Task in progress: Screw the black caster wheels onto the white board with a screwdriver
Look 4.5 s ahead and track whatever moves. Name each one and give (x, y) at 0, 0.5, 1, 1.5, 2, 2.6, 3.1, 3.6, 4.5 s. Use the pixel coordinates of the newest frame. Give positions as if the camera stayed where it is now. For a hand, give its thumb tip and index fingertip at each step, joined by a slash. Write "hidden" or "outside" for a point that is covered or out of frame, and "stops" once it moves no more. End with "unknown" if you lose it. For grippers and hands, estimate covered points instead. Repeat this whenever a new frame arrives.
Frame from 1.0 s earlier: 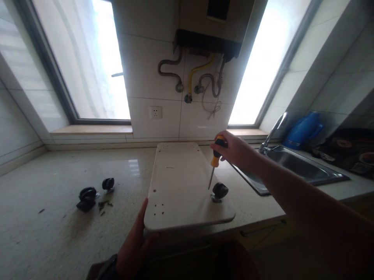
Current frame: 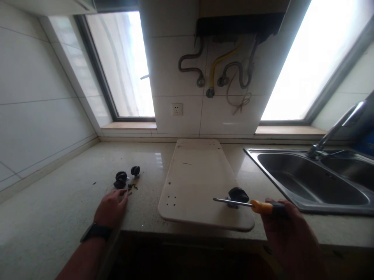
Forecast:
yellow and black screwdriver: (259, 207) (254, 210) (246, 213) (230, 226) (230, 226) (233, 234) (231, 230) (243, 220) (279, 196)
small dark screw: hidden (130, 190) (144, 202) (171, 226) (173, 224) (174, 224) (176, 223) (187, 216) (245, 236)
left hand: (129, 193)/(127, 190) (131, 193)/(131, 193) (142, 193)/(145, 195) (165, 214)/(165, 230) (169, 216)/(170, 231) (173, 218)/(171, 233) (174, 220)/(176, 230) (169, 223)/(174, 226) (174, 235)/(179, 233)
right hand: (284, 201)/(281, 201) (278, 201)/(278, 201) (271, 205)/(272, 205) (258, 218)/(259, 214) (258, 221)/(261, 218) (268, 235)/(274, 230) (261, 228)/(267, 223) (273, 214)/(277, 212) (292, 165)/(288, 158)

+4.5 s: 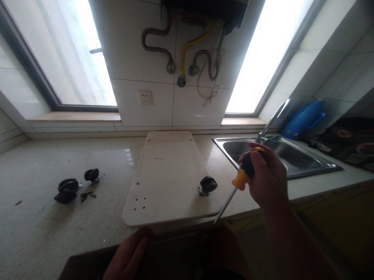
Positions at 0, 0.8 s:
yellow and black screwdriver: (241, 180) (227, 190)
small dark screw: (214, 223) (206, 236)
right hand: (251, 150)/(248, 145) (233, 164)/(231, 169)

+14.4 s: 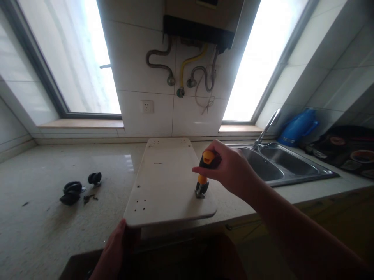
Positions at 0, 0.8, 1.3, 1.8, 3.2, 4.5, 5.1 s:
yellow and black screwdriver: (203, 174) (223, 174) (220, 170) (223, 165) (222, 167) (222, 166) (218, 167)
white board: hidden (181, 182) (189, 178) stops
right hand: (193, 172)/(206, 159) (220, 172)/(209, 158) (211, 163)/(218, 154) (229, 162)/(217, 149) (228, 163)/(214, 148) (229, 162)/(214, 148) (220, 167)/(212, 156)

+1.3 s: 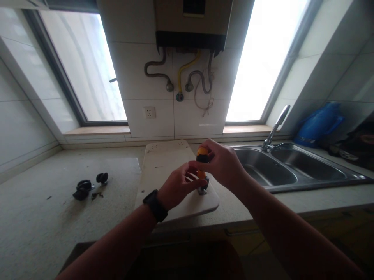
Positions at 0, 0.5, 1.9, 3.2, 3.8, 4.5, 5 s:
left hand: (206, 181)/(200, 172) (210, 175)/(206, 173) (210, 175)/(213, 168) (209, 177)/(213, 170) (210, 176)/(208, 170) (211, 172)/(205, 167) (209, 171)/(203, 171)
right hand: (192, 163)/(200, 154) (206, 161)/(196, 149) (205, 163)/(194, 149) (207, 162)/(195, 149) (199, 167)/(193, 156) (195, 160)/(205, 154) (202, 159)/(192, 145)

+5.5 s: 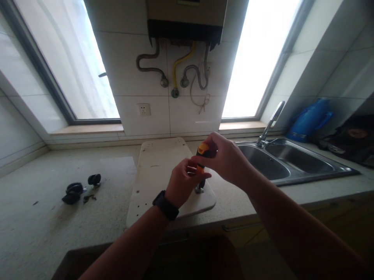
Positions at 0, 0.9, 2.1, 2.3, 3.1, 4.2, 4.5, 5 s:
yellow and black screwdriver: (200, 166) (198, 168) (198, 166) (199, 166) (198, 171) (193, 169) (190, 172) (197, 169)
white board: (167, 177) (167, 177) (167, 177) (167, 177) (167, 177) (154, 181) stops
left hand: (211, 174)/(202, 166) (207, 178)/(201, 168) (208, 176)/(199, 168) (207, 175)/(204, 169) (148, 220)/(150, 201) (130, 219)/(131, 199) stops
right hand: (193, 159)/(204, 150) (195, 164)/(190, 152) (190, 156)/(201, 149) (195, 158)/(191, 147) (202, 166)/(187, 148) (199, 164)/(194, 156) (190, 170)/(193, 161) (193, 153)/(203, 155)

